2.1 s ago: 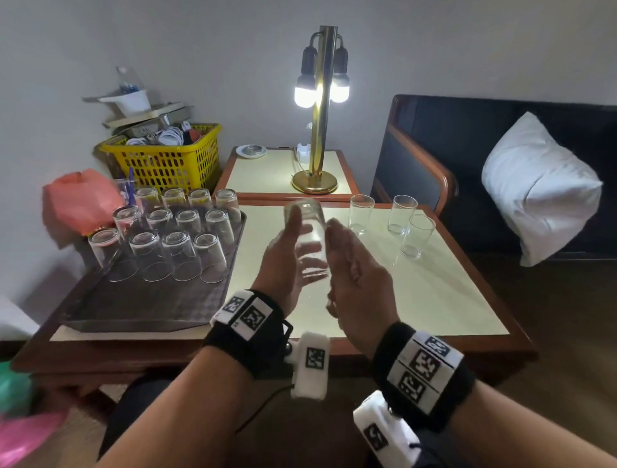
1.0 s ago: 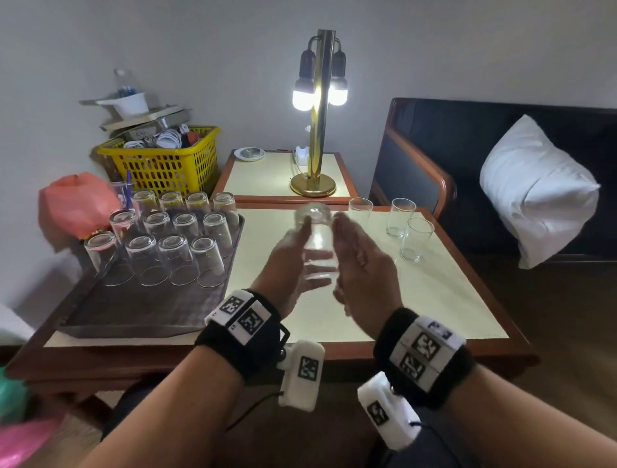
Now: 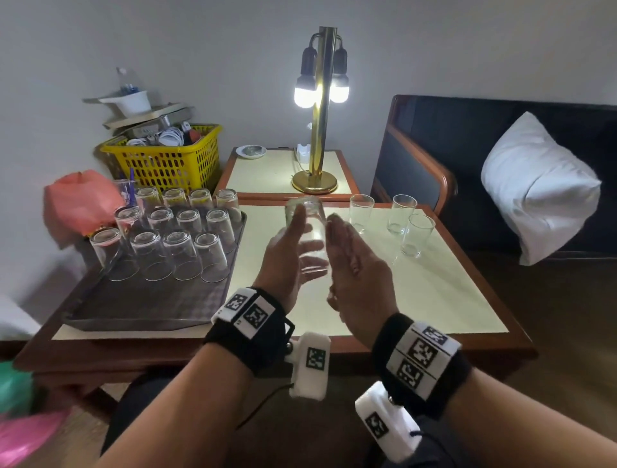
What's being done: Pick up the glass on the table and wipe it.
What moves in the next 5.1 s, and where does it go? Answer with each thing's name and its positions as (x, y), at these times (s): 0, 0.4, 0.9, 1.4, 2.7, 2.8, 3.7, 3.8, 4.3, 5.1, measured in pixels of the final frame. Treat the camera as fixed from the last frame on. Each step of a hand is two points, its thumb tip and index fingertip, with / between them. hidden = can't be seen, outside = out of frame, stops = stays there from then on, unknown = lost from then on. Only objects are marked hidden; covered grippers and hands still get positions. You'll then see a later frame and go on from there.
clear drinking glass: (308, 236) (329, 249) (325, 238) (314, 239) (314, 244) (332, 249) (307, 238) (322, 246) (311, 230) (306, 224)
small pinkish wiping cloth: (338, 241) (358, 223) (355, 222) (343, 229) (343, 239) (360, 230) (339, 237) (351, 237) (342, 236) (338, 231)
left hand: (313, 208)/(319, 231) (334, 227)/(332, 237) (326, 221)/(327, 231) (309, 213)/(322, 232) (315, 211)/(325, 231) (337, 225)/(328, 232) (313, 209)/(318, 227) (320, 219)/(329, 236) (316, 203)/(321, 222) (311, 199)/(317, 217)
right hand: (334, 236)/(338, 214) (345, 214)/(348, 198) (343, 212)/(344, 194) (333, 220)/(336, 201) (339, 230)/(338, 212) (349, 218)/(349, 205) (337, 228)/(336, 211) (345, 228)/(345, 208) (338, 226)/(338, 209) (333, 220)/(332, 203)

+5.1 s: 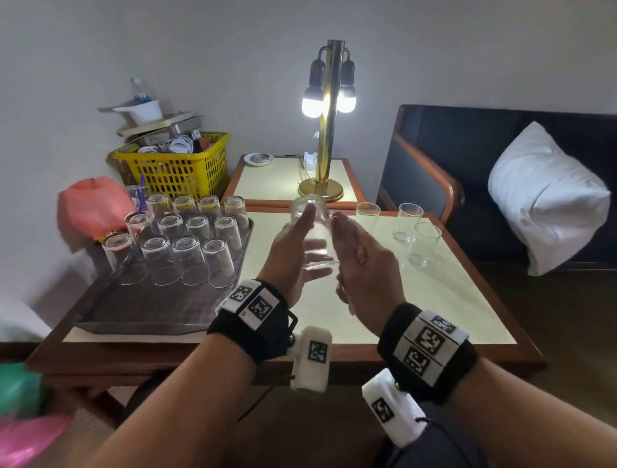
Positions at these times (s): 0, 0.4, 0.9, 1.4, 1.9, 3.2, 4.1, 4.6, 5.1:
clear drinking glass: (313, 233) (333, 246) (333, 252) (325, 249) (315, 238) (306, 242) (323, 270) (326, 281) (329, 280)
small pinkish wiping cloth: (345, 239) (365, 229) (361, 230) (354, 238) (345, 238) (339, 246) (341, 231) (337, 249) (339, 245)
left hand: (318, 208)/(324, 225) (341, 223)/(332, 230) (333, 225)/(332, 239) (326, 225)/(329, 237) (317, 214)/(324, 230) (313, 215)/(322, 233) (349, 267)/(321, 245) (347, 283)/(318, 248) (351, 280)/(319, 244)
right hand: (341, 229)/(339, 212) (354, 222)/(352, 208) (349, 222)/(351, 203) (346, 227)/(346, 211) (340, 232)/(341, 212) (331, 237)/(333, 218) (336, 233)/(325, 219) (334, 252)/(324, 242) (335, 248)/(323, 237)

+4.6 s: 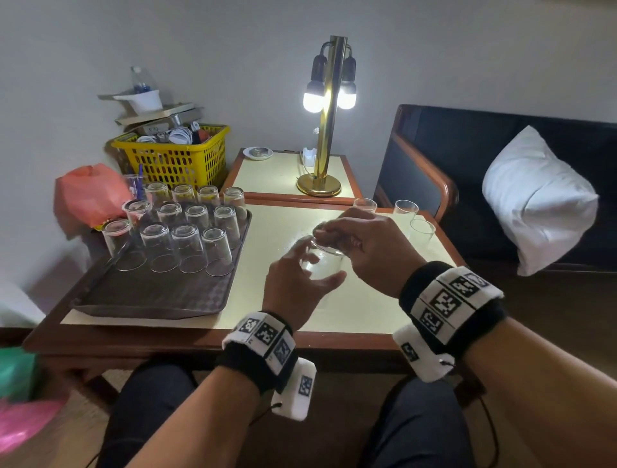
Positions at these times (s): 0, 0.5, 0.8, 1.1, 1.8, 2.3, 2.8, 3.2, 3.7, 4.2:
clear drinking glass: (323, 268) (326, 267) (327, 267) (327, 268) (327, 270) (297, 250) (284, 248) (302, 248) (312, 252) (319, 247)
small pinkish wiping cloth: (335, 236) (337, 233) (336, 233) (334, 233) (346, 245) (353, 224) (342, 257) (320, 263) (322, 256) (328, 252)
left hand: (344, 269)/(316, 236) (348, 267)/(318, 232) (348, 268)/(319, 234) (349, 266)/(321, 234) (352, 273)/(326, 239) (291, 227)/(283, 226) (275, 223)/(271, 231) (301, 224)/(276, 221) (310, 228)/(302, 243) (325, 222)/(300, 219)
right hand: (332, 239)/(323, 229) (333, 235)/(322, 224) (331, 237)/(321, 225) (330, 238)/(320, 225) (341, 246)/(330, 233) (355, 221)/(350, 205) (335, 265)/(355, 253) (323, 267)/(322, 257) (310, 290)/(297, 248) (311, 288)/(301, 250)

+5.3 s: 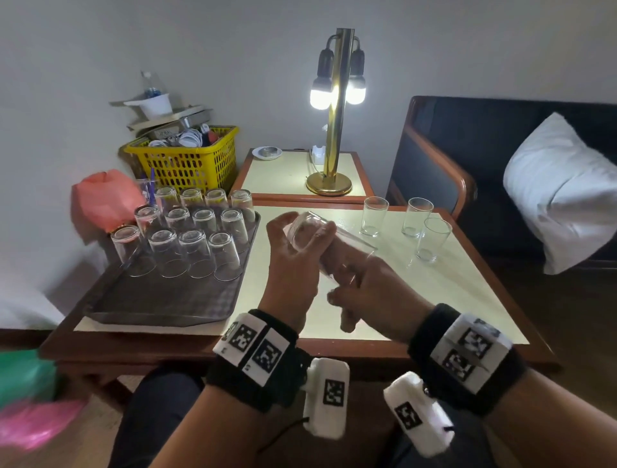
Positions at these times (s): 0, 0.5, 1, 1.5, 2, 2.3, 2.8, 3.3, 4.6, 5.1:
clear drinking glass: (331, 246) (329, 246) (327, 256) (328, 258) (320, 261) (325, 256) (326, 252) (323, 256) (325, 257) (330, 253)
small pinkish wiping cloth: (337, 254) (334, 254) (334, 263) (336, 265) (330, 269) (334, 264) (332, 259) (330, 264) (335, 263) (341, 259)
left hand: (333, 219)/(305, 210) (326, 211)/(305, 218) (323, 224)/(301, 221) (331, 227)/(304, 222) (327, 233)/(297, 229) (330, 229)/(307, 224) (330, 222)/(304, 222) (323, 224)/(294, 226) (327, 230)/(302, 227) (324, 231)/(309, 224)
right hand: (330, 294)/(307, 244) (335, 285)/(301, 235) (335, 292)/(296, 249) (333, 297)/(296, 249) (327, 306)/(286, 257) (326, 300)/(298, 250) (331, 295)/(296, 249) (331, 294)/(293, 250) (321, 308)/(300, 256) (326, 303)/(307, 241)

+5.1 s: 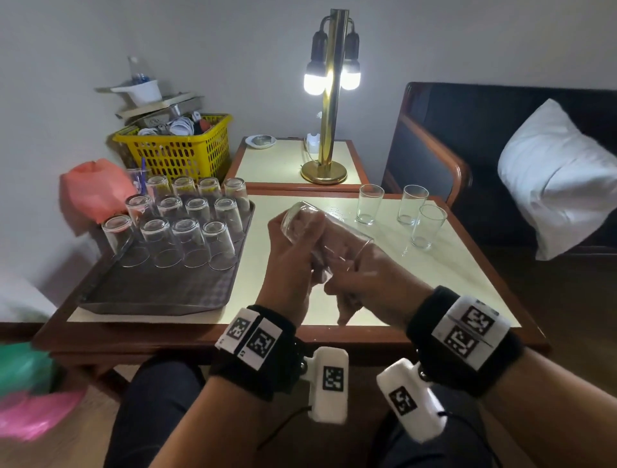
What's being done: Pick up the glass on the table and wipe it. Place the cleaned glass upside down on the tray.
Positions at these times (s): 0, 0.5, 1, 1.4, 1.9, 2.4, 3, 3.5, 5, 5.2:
clear drinking glass: (326, 238) (315, 243) (334, 247) (333, 234) (328, 235) (328, 243) (304, 233) hidden (103, 271) (103, 271)
small pinkish wiping cloth: (336, 244) (326, 251) (342, 254) (344, 241) (340, 243) (335, 250) (339, 253) hidden hidden (477, 323)
left hand: (319, 216)/(304, 210) (325, 216)/(295, 195) (339, 217)/(311, 216) (336, 209)/(311, 203) (335, 210)/(309, 206) (324, 222)/(306, 222) (306, 214)/(289, 216) unknown
right hand: (322, 288)/(302, 227) (319, 292)/(290, 235) (332, 293)/(306, 239) (329, 283)/(308, 235) (326, 286)/(303, 240) (328, 289)/(301, 234) (346, 270)/(333, 238) unknown

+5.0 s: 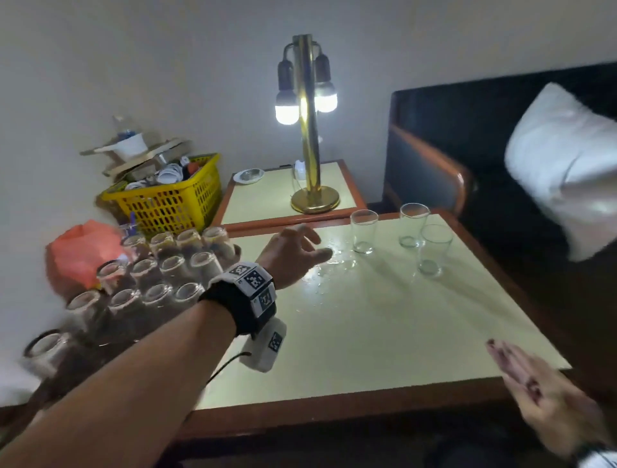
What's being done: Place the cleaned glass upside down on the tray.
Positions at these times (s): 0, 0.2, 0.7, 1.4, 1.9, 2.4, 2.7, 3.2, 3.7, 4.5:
clear drinking glass: (434, 250) (434, 250) (439, 247) (375, 280) (307, 328) (279, 316) (265, 312) (285, 312) (296, 310) (293, 305)
small pinkish wiping cloth: hidden (519, 371) (522, 376) (492, 325) (345, 300) (308, 307) (319, 316) (326, 298) (338, 288) (336, 290)

